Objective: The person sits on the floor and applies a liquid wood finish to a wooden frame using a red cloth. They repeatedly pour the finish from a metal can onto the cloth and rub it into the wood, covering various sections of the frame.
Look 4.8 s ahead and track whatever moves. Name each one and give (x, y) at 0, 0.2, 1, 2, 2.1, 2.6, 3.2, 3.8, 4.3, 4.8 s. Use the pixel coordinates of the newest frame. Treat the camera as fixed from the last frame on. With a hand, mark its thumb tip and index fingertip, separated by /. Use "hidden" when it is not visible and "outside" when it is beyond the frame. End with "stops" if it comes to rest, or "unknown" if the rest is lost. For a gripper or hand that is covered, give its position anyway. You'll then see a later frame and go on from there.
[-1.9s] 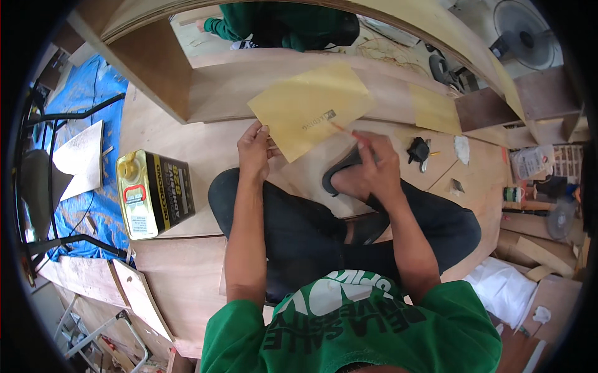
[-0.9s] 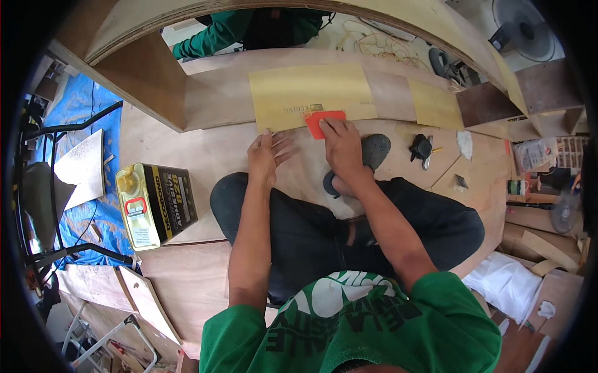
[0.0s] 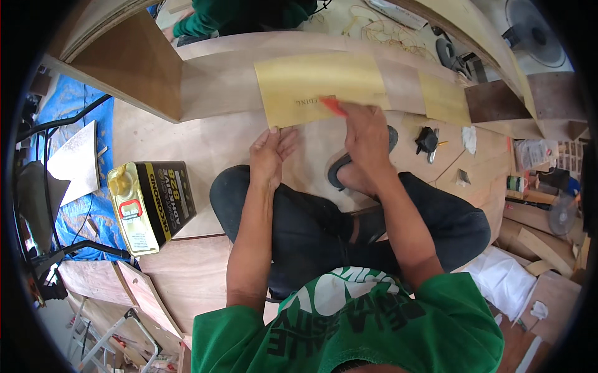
yellow veneer sheet with KEDING logo: (320, 89) (322, 86) (325, 87) (326, 89) (325, 89) (323, 90) (325, 89) (325, 86) (325, 87) (343, 89)
red plastic spreader: (333, 106) (322, 112) (371, 102) (373, 115) (383, 104) (388, 117) (400, 111) (389, 107) (378, 107) (379, 128)
left hand: (274, 126)/(285, 124) (274, 124)/(285, 123) (268, 124)/(279, 123) (264, 123)/(274, 122) (265, 123)/(274, 121) (262, 124)/(272, 122) (263, 123)/(274, 122) (266, 126)/(277, 124) (268, 126)/(278, 124) (268, 121)/(275, 118)
right hand: (347, 120)/(338, 106) (333, 124)/(325, 110) (374, 120)/(370, 107) (378, 129)/(373, 115) (384, 126)/(383, 110) (387, 135)/(388, 119) (395, 123)/(394, 111) (383, 120)/(385, 113) (380, 123)/(379, 110) (375, 135)/(371, 128)

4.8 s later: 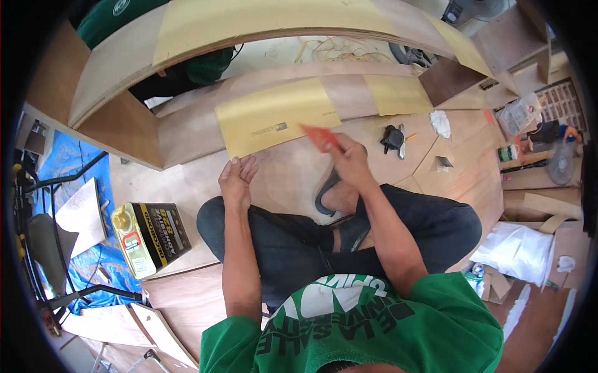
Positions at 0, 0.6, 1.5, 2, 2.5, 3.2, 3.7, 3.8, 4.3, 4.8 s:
yellow veneer sheet with KEDING logo: (278, 115) (321, 101) stops
red plastic spreader: (320, 138) (350, 150) (345, 147) (348, 146) (272, 146) (119, 240) (119, 234) stops
plain yellow veneer sheet: (276, 17) (276, 17) (260, 13) (227, 200) (244, 241) (242, 254) (285, 241) (299, 259) (383, 203) (337, 159)
left hand: (233, 158)/(241, 154) (272, 138)/(275, 137) (209, 57)/(218, 28) (185, 295)/(175, 291) (220, 279)/(203, 275) (267, 271)/(247, 250) (269, 306)/(262, 286) (280, 309)/(273, 287) (295, 278)/(286, 259) (313, 225)/(312, 189)
right hand: (327, 146)/(324, 141) (359, 153)/(355, 148) (352, 150)/(348, 144) (356, 146)/(351, 141) (287, 151)/(275, 140) (141, 229)/(123, 225) (336, 192)/(334, 152) (335, 218)/(349, 169) (480, 193)/(477, 174) (381, 246)/(393, 236)

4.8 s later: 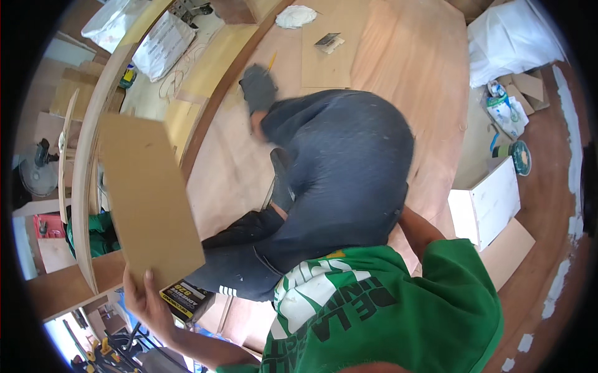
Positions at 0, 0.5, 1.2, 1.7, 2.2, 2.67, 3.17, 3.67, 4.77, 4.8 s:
plain yellow veneer sheet: (149, 200) (262, 166) (256, 162) (254, 150) (255, 151) (256, 138) stops
dark sandpaper piece: (328, 41) (328, 41) (328, 41) (346, 51) (256, 105) (258, 96) (239, 117) (246, 104) (255, 141) (250, 158)
black tape measure: (253, 84) (253, 84) (262, 74) (293, 39) stops
left hand: (141, 257)/(132, 241) (225, 169)/(225, 165) (221, 183)/(222, 186) (218, 175)/(219, 175) (236, 183)/(217, 170) (259, 189)/(245, 171) (263, 194)/(247, 174) stops
right hand: (351, 165)/(354, 146) (441, 132)/(446, 126) (269, 97)/(261, 94) (343, 49)/(361, 40) (270, 110)/(261, 98) (260, 112)/(260, 96) (251, 137)/(241, 129) (256, 126)/(245, 113) (271, 143)/(264, 126) (265, 165)/(256, 148)

